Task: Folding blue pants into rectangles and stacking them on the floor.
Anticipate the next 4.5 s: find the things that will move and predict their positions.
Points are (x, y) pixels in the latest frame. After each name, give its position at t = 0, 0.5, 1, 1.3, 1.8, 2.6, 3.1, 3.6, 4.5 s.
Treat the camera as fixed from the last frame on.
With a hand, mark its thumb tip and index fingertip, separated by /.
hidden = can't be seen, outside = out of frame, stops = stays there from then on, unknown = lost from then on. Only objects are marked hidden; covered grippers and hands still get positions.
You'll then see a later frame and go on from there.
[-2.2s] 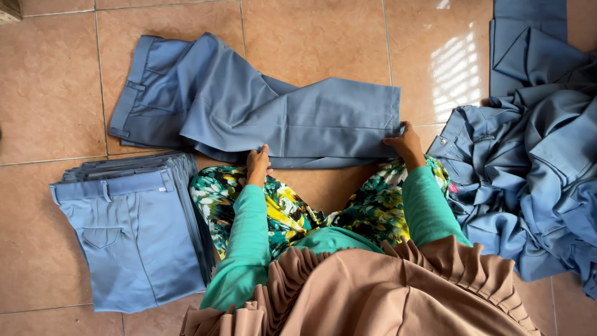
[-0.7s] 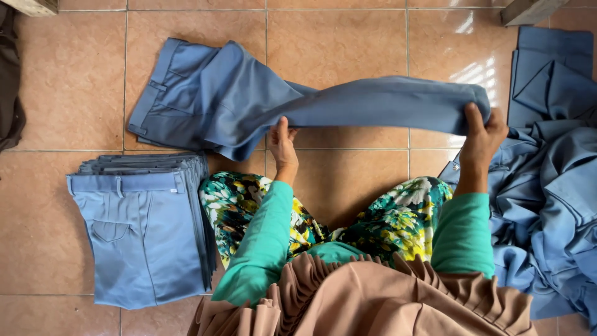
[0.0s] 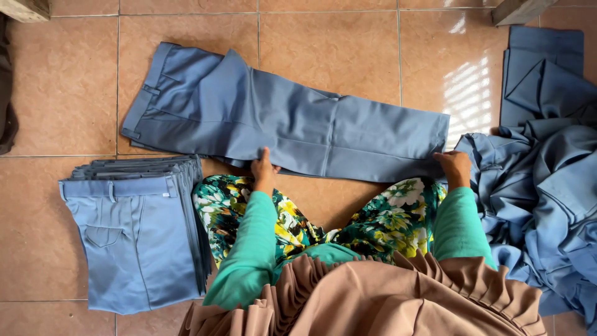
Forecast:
left hand: (266, 145)/(268, 156) (246, 152)/(246, 160) (260, 142)/(253, 147) (255, 144)/(248, 150) (323, 164)/(321, 173) (329, 91)/(327, 88) (330, 138)/(330, 124) (329, 155)/(321, 141) (271, 128)/(288, 136)
right hand: (433, 154)/(442, 155) (445, 147)/(451, 147) (436, 142)/(440, 140) (442, 146)/(449, 144) (423, 156)/(438, 152) (427, 148)/(434, 143) (424, 150)/(449, 146) (436, 136)/(436, 138) (310, 122)/(322, 99)

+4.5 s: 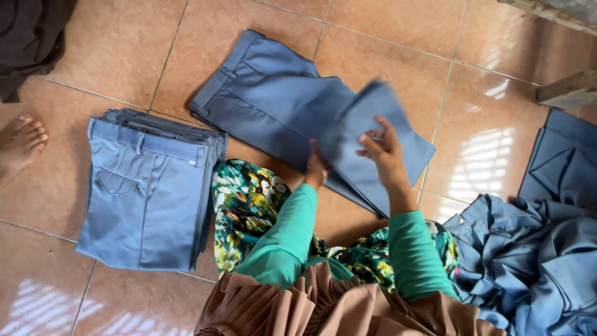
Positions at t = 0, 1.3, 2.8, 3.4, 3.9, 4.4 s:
blue pants: (317, 119) (360, 139) (355, 137) (355, 138) (346, 143) (349, 137)
left hand: (315, 130)/(323, 143) (331, 131)/(333, 132) (265, 108)/(247, 106) (261, 120)/(244, 99) (329, 144)/(329, 136) (351, 168)/(342, 161)
right hand: (361, 135)/(377, 118) (418, 162)/(431, 148) (387, 155)/(399, 143) (395, 160)/(407, 147) (451, 191)/(460, 186) (438, 192)/(450, 189)

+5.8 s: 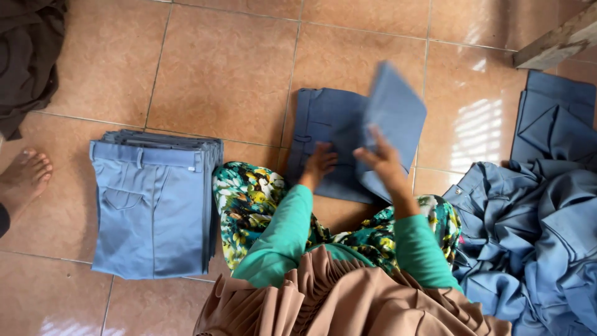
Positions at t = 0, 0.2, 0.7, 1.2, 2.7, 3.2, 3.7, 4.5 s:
blue pants: (356, 140) (348, 147) (342, 144) (348, 147) (354, 133) (351, 144) (352, 146) (356, 145)
left hand: (319, 143)/(329, 143) (306, 148)/(303, 151) (301, 167)/(286, 156) (314, 176)/(295, 166) (314, 141)/(307, 145) (307, 174)/(288, 173) (322, 189)/(303, 187) (324, 187)/(305, 185)
right hand: (355, 150)/(369, 128) (337, 171)/(344, 154) (352, 197)/(366, 170) (358, 201)/(375, 169) (365, 185)/(366, 178) (363, 195)/(371, 190) (399, 157)/(412, 158) (404, 151)/(410, 154)

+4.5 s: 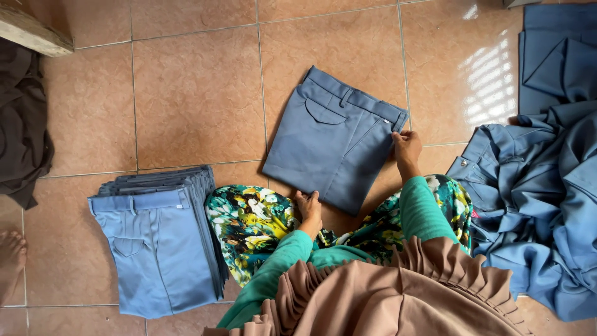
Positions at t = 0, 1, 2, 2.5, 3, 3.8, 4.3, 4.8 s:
blue pants: (336, 140) (305, 147) (147, 258) (146, 259) stops
left hand: (317, 188)/(299, 189) (275, 167)/(270, 163) (162, 312)/(150, 308) (160, 316)/(146, 314) (128, 257)/(103, 260) (161, 212)/(144, 204) (215, 174)/(207, 160) (269, 156)/(263, 141)
right hand: (393, 132)/(401, 132) (353, 121)/(356, 122) (178, 220)/(180, 201) (185, 228)/(185, 211) (176, 187)/(168, 176) (173, 207)/(159, 190) (227, 169)/(226, 149) (283, 149)/(287, 129)

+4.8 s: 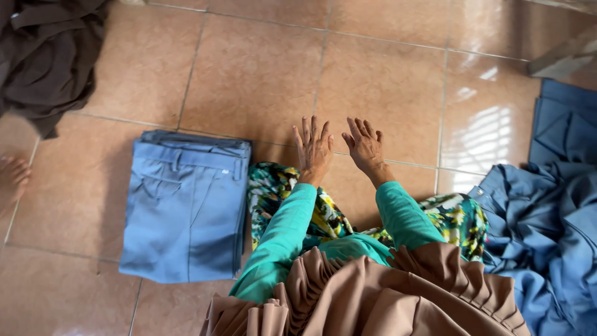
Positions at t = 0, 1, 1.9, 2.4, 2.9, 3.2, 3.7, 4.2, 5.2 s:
blue pants: hidden outside outside outside (560, 170) (553, 157) (516, 152) (486, 155) (458, 150)
left hand: (332, 136)/(327, 123) (468, 179)/(470, 167) (521, 227)/(517, 216) (483, 203)/(477, 189) (405, 130)/(383, 128) (404, 127)/(392, 117) (365, 126)/(352, 119) (365, 155)/(351, 153) (325, 150)/(298, 151)
right hand: (343, 134)/(349, 119) (480, 181)/(491, 174) (567, 239)/(593, 237) (511, 141)/(538, 131) (498, 194)/(496, 166) (502, 161)/(506, 157) (478, 119)/(484, 110) (420, 116)/(434, 99) (349, 176)/(347, 157)

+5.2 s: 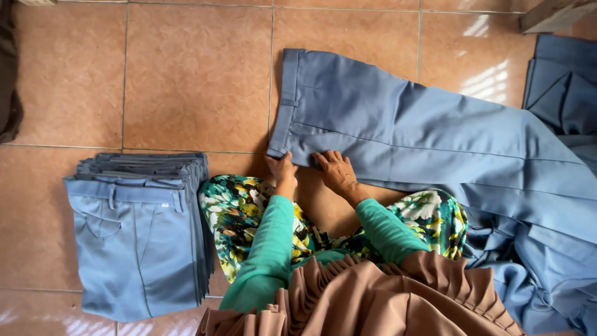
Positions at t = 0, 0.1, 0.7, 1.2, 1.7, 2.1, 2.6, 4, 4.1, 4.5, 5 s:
blue pants: (434, 140) (432, 138) (368, 132) (306, 120) (264, 117) (273, 111) (278, 113) (275, 118) (274, 118) (274, 117) (294, 123)
left hand: (291, 148)/(263, 151) (282, 140)/(256, 138) (282, 152)/(277, 164) (216, 132)/(226, 143) (257, 141)/(234, 139) (268, 145)/(254, 153) (258, 112)/(257, 118) (275, 160)/(271, 163) (276, 159)/(271, 163) (303, 174)/(304, 183) (337, 164)/(332, 145)
right hand: (320, 175)/(315, 155) (328, 173)/(322, 152) (314, 165)/(312, 163) (350, 170)/(340, 157) (376, 159)/(372, 152) (452, 149)/(462, 146) (463, 110)/(483, 101) (438, 180)/(454, 160) (432, 173)/(448, 162) (424, 164)/(445, 162) (458, 161)/(461, 151)

